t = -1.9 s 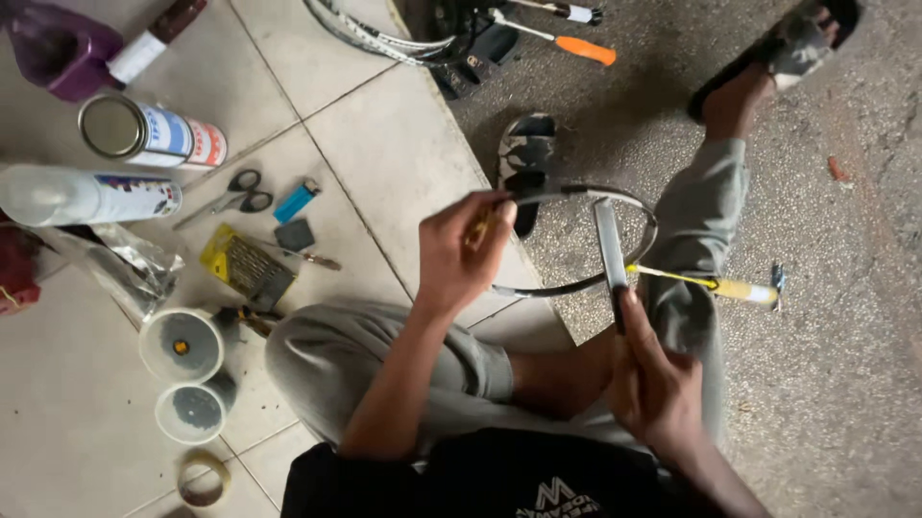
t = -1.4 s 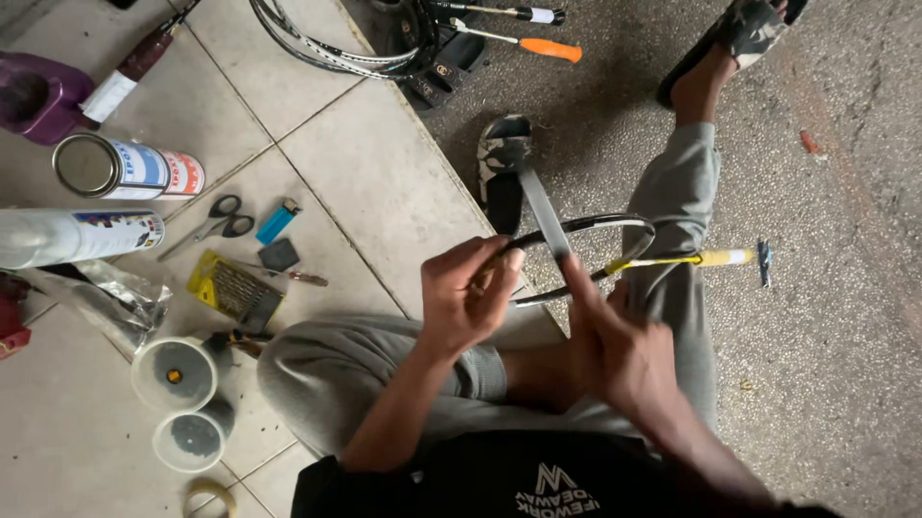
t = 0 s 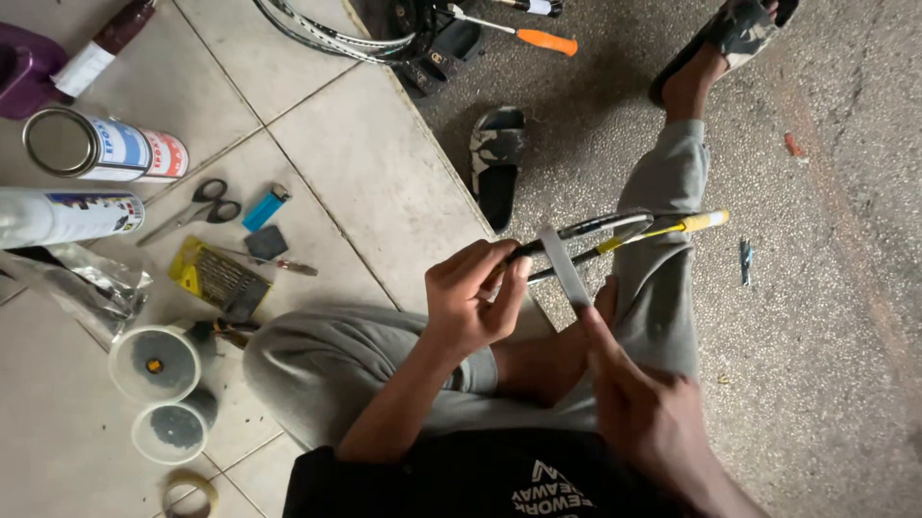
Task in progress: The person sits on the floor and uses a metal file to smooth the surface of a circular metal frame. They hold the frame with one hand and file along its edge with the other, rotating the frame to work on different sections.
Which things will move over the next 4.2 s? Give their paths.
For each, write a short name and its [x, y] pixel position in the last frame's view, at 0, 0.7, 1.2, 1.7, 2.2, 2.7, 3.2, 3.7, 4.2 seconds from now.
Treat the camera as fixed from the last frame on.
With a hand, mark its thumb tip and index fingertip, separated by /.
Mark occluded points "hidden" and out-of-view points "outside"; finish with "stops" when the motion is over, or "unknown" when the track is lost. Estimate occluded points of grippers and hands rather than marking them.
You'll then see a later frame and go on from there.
black and yellow unstrung badminton racket: [611, 235] [597, 241] [600, 246] [606, 245] [563, 196] [552, 163] [555, 144] [559, 157] [559, 160]
flat metal file: [569, 276] [553, 271] [598, 297] [702, 194] [647, 158] [589, 237] [509, 191] [586, 247] [504, 169]
left hand: [525, 264]/[528, 255] [524, 274]/[528, 267] [527, 281]/[528, 272] [533, 326]/[525, 313] [550, 314]/[510, 308] [530, 217]/[495, 218] [525, 206]/[510, 193] [524, 214]/[509, 204] [521, 219]/[510, 210]
right hand: [600, 359]/[591, 312] [598, 368]/[581, 310] [628, 397]/[622, 341] [654, 282]/[646, 235] [616, 251]/[601, 226] [619, 317]/[614, 265] [562, 270]/[540, 221] [619, 325]/[609, 274] [554, 247]/[538, 198]

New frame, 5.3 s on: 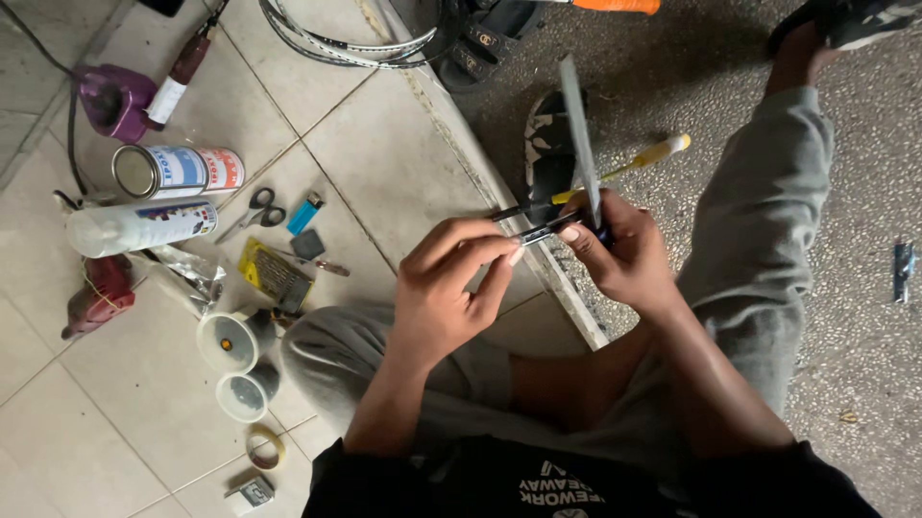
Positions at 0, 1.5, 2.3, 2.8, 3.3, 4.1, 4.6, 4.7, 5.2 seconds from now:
black and yellow unstrung badminton racket: [555, 206] [572, 212] [551, 206] [556, 213] [550, 207] [540, 200] [514, 179] stops
flat metal file: [582, 148] [602, 223] [616, 174] [613, 183] [659, 183] [537, 243] [579, 304] [548, 305] [575, 289]
left hand: [511, 247]/[520, 242] [517, 322]/[525, 328] [514, 271]/[531, 260] [512, 264]/[515, 258] [470, 254]/[482, 245] [510, 287]/[484, 303] [494, 286]/[461, 300] [494, 286]/[461, 299] [494, 304]/[464, 309]
right hand: [561, 225]/[565, 214] [559, 278]/[568, 261] [566, 245]/[576, 237] [563, 250]/[573, 239] [583, 254]/[588, 240] [577, 346]/[562, 282] [608, 402]/[601, 343] [585, 391]/[577, 337] [597, 386]/[596, 326]

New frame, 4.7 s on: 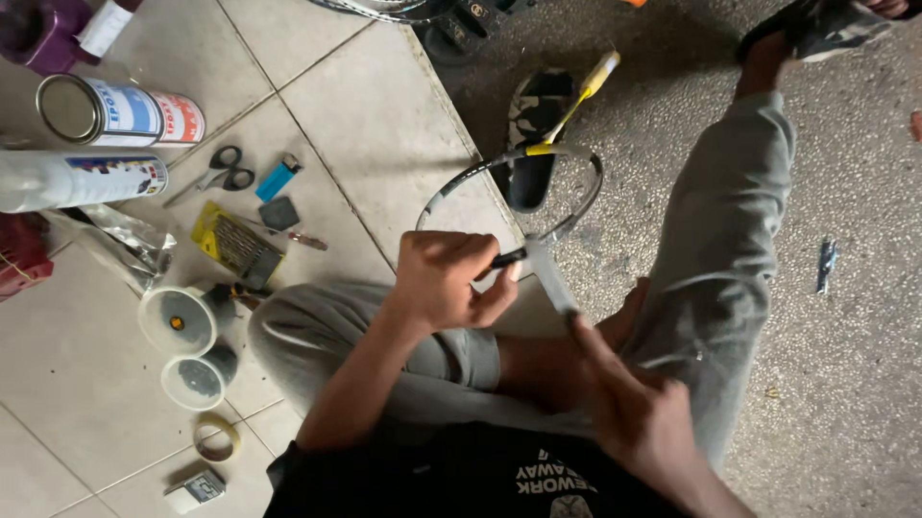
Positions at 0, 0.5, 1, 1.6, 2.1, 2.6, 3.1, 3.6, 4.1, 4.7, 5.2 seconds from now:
black and yellow unstrung badminton racket: [539, 151] [534, 154] [525, 150] [528, 142] [540, 156] [550, 160] [546, 148] [549, 146] [546, 153] [567, 167] [578, 155]
flat metal file: [555, 285] [591, 268] [507, 217] [487, 199] [520, 291] [604, 296] [505, 223] [577, 308] [534, 209] [642, 278] [657, 236]
left hand: [510, 263]/[473, 275] [508, 281]/[476, 285] [494, 278]/[461, 286] [494, 283]/[464, 295] [499, 283]/[457, 292] [503, 287]/[465, 298] [502, 279]/[469, 297] [507, 286]/[474, 290] [509, 289]/[473, 294] [492, 276]/[441, 289] [487, 277]/[435, 286]
right hand: [589, 371]/[585, 317] [611, 365]/[612, 305] [560, 326]/[542, 265] [549, 307]/[529, 246] [557, 364]/[552, 318] [617, 380]/[622, 326] [554, 312]/[534, 262] [610, 400]/[598, 345] [576, 323]/[563, 266] [645, 354]/[661, 301] [631, 307]/[648, 249]

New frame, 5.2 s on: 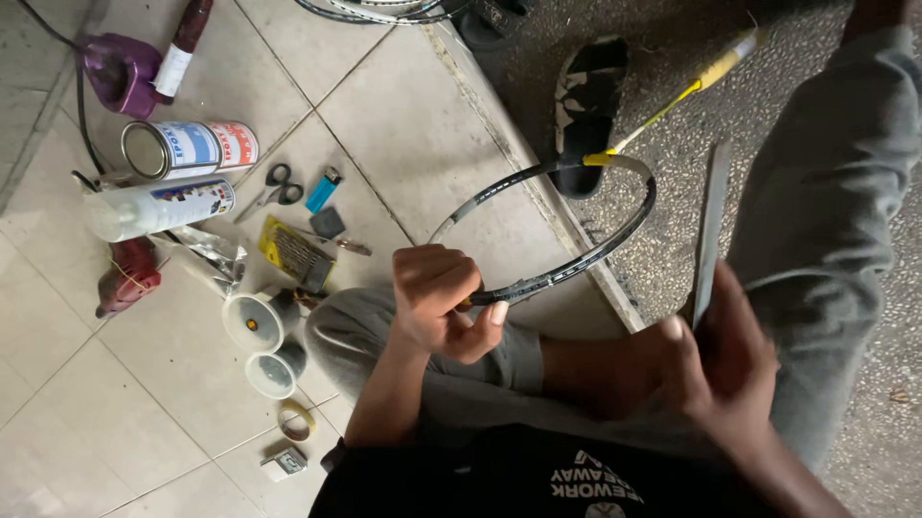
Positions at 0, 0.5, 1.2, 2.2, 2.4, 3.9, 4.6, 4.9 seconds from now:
black and yellow unstrung badminton racket: [596, 160] [672, 148] [856, 146] [575, 154] [569, 152] [580, 193] [494, 152] [507, 130]
flat metal file: [709, 237] [779, 159] [900, 210] [643, 313] [609, 315] [705, 145] outside outside
left hand: [500, 299]/[451, 307] [526, 346]/[474, 320] [532, 392]/[500, 349] [551, 289]/[514, 295] [545, 291]/[517, 301] [513, 328]/[486, 343] [346, 113]/[379, 153] [380, 112]/[406, 149]
right hand: [675, 320]/[700, 250] [675, 280]/[685, 271] [721, 323]/[737, 305] [661, 433]/[675, 357] [643, 420]/[640, 360] [652, 199]/[661, 226] [555, 25]/[564, 19] [549, 11]/[564, 4]

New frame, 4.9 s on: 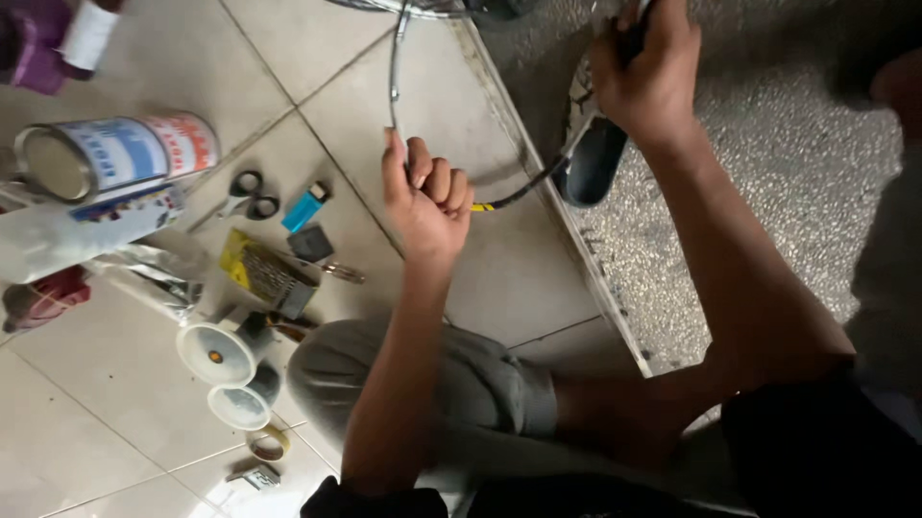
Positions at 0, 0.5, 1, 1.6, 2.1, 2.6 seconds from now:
black and yellow unstrung badminton racket: [547, 173] [551, 161] stops
flat metal file: [637, 11] [574, 218] [530, 196] [508, 167] stops
left hand: [392, 138]/[421, 184] [382, 154]/[414, 190] [381, 154]/[413, 191] [383, 157]/[413, 193] [386, 159]/[418, 193] [390, 160]/[423, 195]
right hand: [611, 24]/[636, 22] [608, 243]/[618, 241] [573, 218]/[588, 221] [560, 204]/[582, 214] [558, 208]/[574, 215] [565, 219]/[579, 223]

